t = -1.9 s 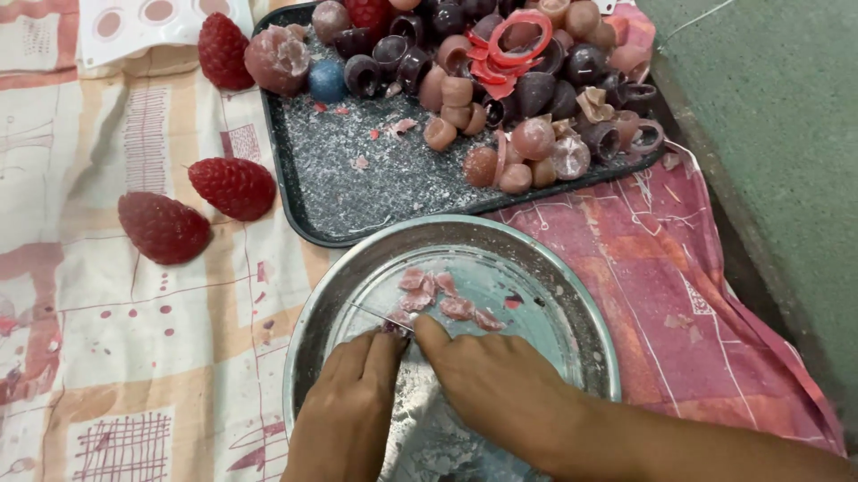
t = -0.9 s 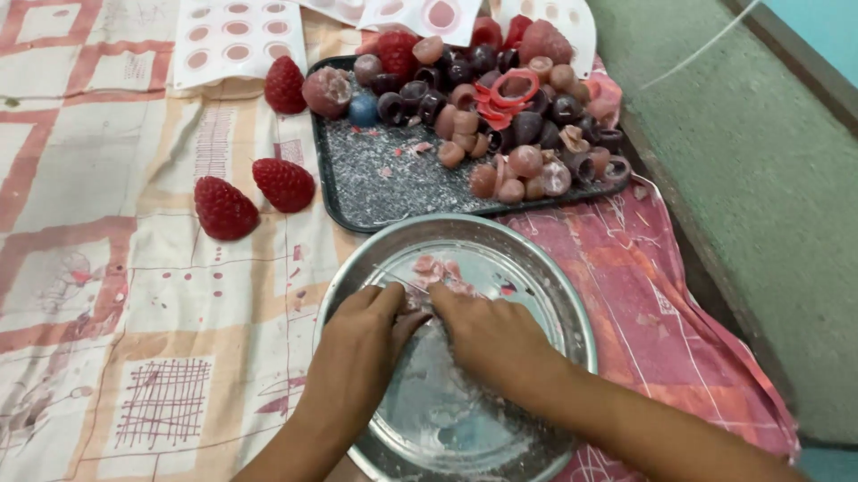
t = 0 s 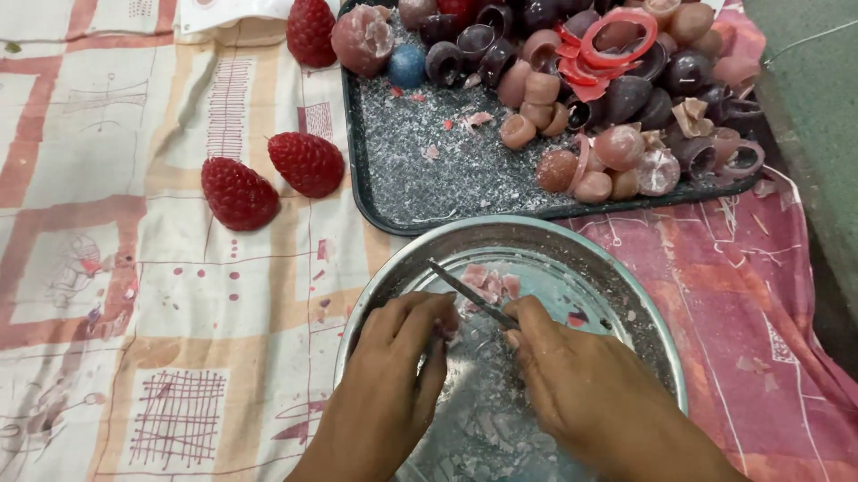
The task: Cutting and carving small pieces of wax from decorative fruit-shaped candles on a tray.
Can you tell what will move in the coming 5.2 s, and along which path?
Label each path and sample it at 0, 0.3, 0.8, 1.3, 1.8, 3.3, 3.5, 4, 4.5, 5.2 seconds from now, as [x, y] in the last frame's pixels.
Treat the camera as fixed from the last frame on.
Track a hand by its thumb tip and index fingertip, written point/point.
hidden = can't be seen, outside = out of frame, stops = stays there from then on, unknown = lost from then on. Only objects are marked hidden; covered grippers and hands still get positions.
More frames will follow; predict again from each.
knife with cream handle: [480, 300] [476, 307] [467, 309] [462, 305] [461, 299] [514, 302] [513, 311] [504, 322] [507, 322] [493, 321]
left hand: [443, 352]/[443, 307] [451, 356]/[426, 294] [459, 342]/[444, 325] [436, 335]/[448, 322] [429, 331]/[443, 317] [457, 352]/[437, 311] [451, 365]/[444, 326] [453, 341]/[445, 326] [452, 344]/[444, 335] [457, 346]/[436, 340]
right hand: [518, 347]/[522, 315] [518, 358]/[517, 308] [509, 349]/[508, 314] [510, 348]/[509, 317] [509, 342]/[508, 322] [556, 344]/[564, 323] [556, 350]/[570, 335] [568, 375]/[524, 317] [567, 355]/[519, 311] [565, 340]/[492, 302]

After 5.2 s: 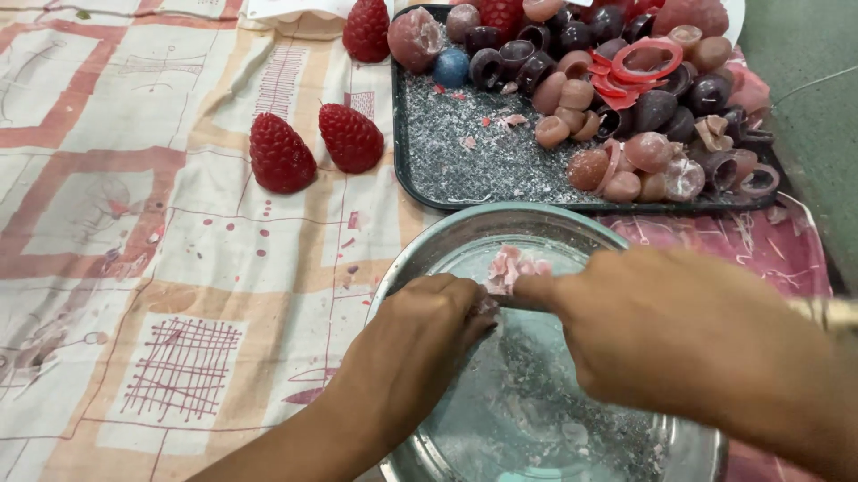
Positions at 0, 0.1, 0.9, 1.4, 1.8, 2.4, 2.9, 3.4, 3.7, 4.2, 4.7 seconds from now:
knife with cream handle: [526, 304] [513, 310] [500, 298] [485, 294] [529, 328] [503, 266] [503, 279] [506, 278] [508, 275] [522, 292] [560, 305]
left hand: [490, 322]/[467, 315] [493, 322]/[466, 314] [492, 312]/[467, 299] [486, 314]/[476, 301] [492, 314]/[476, 296] [484, 319]/[481, 283] [483, 322]/[487, 284] [487, 333]/[484, 293] [492, 316]/[493, 281] [496, 324]/[488, 293] [474, 319]/[480, 294]
right hand: [606, 325]/[524, 287] [597, 361]/[534, 299] [562, 367]/[530, 305] [552, 367]/[516, 302] [562, 372]/[509, 305] [575, 345]/[530, 277] [563, 347]/[535, 278] [566, 345]/[536, 278] [569, 348]/[541, 280] [585, 354]/[553, 292] [605, 314]/[551, 289]

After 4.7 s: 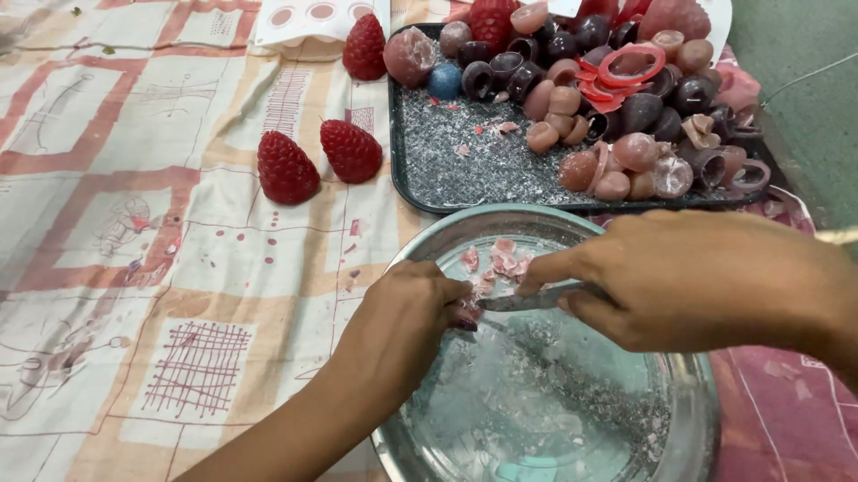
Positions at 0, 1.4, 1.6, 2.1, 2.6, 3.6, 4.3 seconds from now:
knife with cream handle: [536, 300] [491, 288] [485, 287] [482, 297] [522, 302] [522, 292] [486, 300]
left hand: [458, 317]/[464, 293] [431, 319]/[459, 298] [431, 318]/[459, 295] [437, 320]/[461, 294] [449, 312]/[452, 286] [468, 323]/[457, 279] [450, 326]/[458, 275]
right hand: [577, 307]/[529, 285] [538, 263]/[502, 281] [538, 258]/[530, 276] [542, 266]/[534, 267] [554, 317]/[525, 296] [560, 319]/[522, 285] [522, 327]/[514, 302]

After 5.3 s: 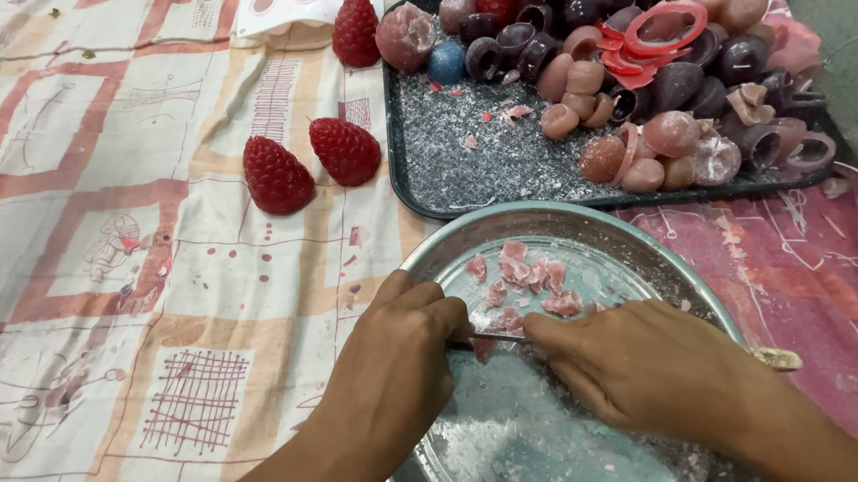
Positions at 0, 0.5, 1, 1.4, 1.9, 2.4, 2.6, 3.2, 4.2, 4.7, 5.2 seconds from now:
knife with cream handle: [509, 339] [507, 341] [526, 365] [562, 289] [604, 257] [571, 271] [537, 294] [510, 378] [504, 384] [496, 393] [523, 417]
left hand: [433, 350]/[466, 342] [434, 355]/[466, 346] [450, 317]/[457, 270] [443, 306]/[450, 261] [469, 324]/[462, 280] [476, 334]/[470, 296] [463, 322]/[466, 281] [662, 188]/[660, 140] [618, 124]/[635, 74] [729, 107]/[756, 116] [624, 233]/[635, 220]
right hand: [554, 368]/[533, 335] [546, 370]/[554, 355] [581, 384]/[587, 370] [610, 317]/[623, 313] [634, 312]/[622, 277] [619, 312]/[584, 275] [595, 330]/[559, 285] [571, 374]/[547, 344] [559, 377]/[550, 357] [552, 383]/[534, 358] [556, 403]/[553, 384]

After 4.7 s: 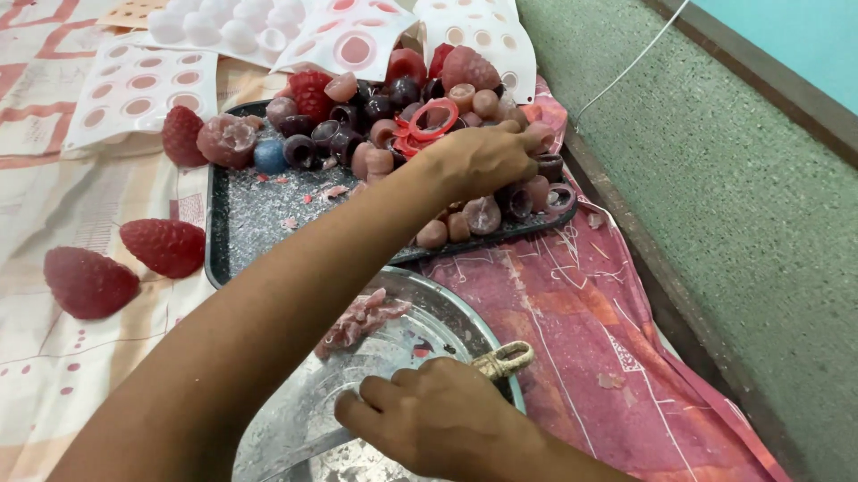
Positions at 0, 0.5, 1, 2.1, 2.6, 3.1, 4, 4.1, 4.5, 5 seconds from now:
knife with cream handle: [322, 445] [346, 463] [356, 459] [463, 343] [513, 175] [538, 87] [475, 177] [446, 235] [478, 207] [500, 61]
dusty pink hollow wax berry: hidden hidden hidden [344, 302] [303, 409] [322, 376] [274, 186] stops
tan wax dome: hidden hidden hidden hidden hidden hidden [442, 210] [436, 263] [402, 362] [402, 362]
left hand: [508, 171]/[530, 176] [418, 279]/[430, 267] [453, 256]/[462, 252] [334, 324]/[341, 281] [268, 446]/[305, 413] [321, 408]/[314, 349] [312, 264]/[317, 237] [293, 287]/[299, 263] [282, 317]/[291, 292] [289, 323]/[293, 290]
right hand: [375, 423]/[359, 403] [377, 441]/[374, 424] [368, 446]/[370, 427] [379, 450]/[370, 437] [435, 340]/[441, 321] [524, 128]/[525, 116] [456, 214]/[436, 216] [446, 274]/[415, 267] [455, 234]/[452, 217] [482, 102]/[512, 99]

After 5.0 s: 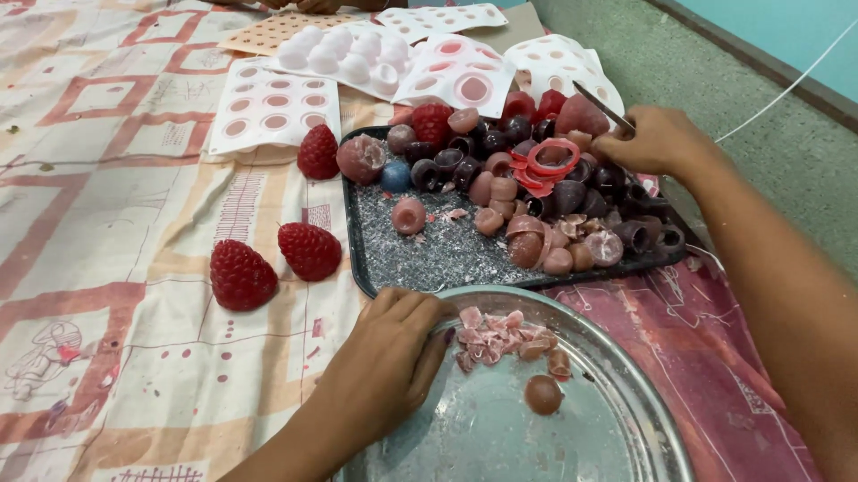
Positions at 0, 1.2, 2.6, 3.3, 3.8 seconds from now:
knife with cream handle: [610, 112] [593, 80] [498, 143] [576, 269] [655, 396]
rose-brown wax cup: hidden hidden [500, 163] [486, 410] [486, 410]
left hand: [440, 344]/[443, 312] [440, 336]/[444, 313] [420, 317]/[439, 298] [418, 321]/[437, 301] [464, 448]/[453, 387]
right hand: [589, 148]/[614, 146] [569, 133]/[599, 137] [498, 187]/[508, 169] [497, 442]/[472, 359] [606, 408]/[639, 423]

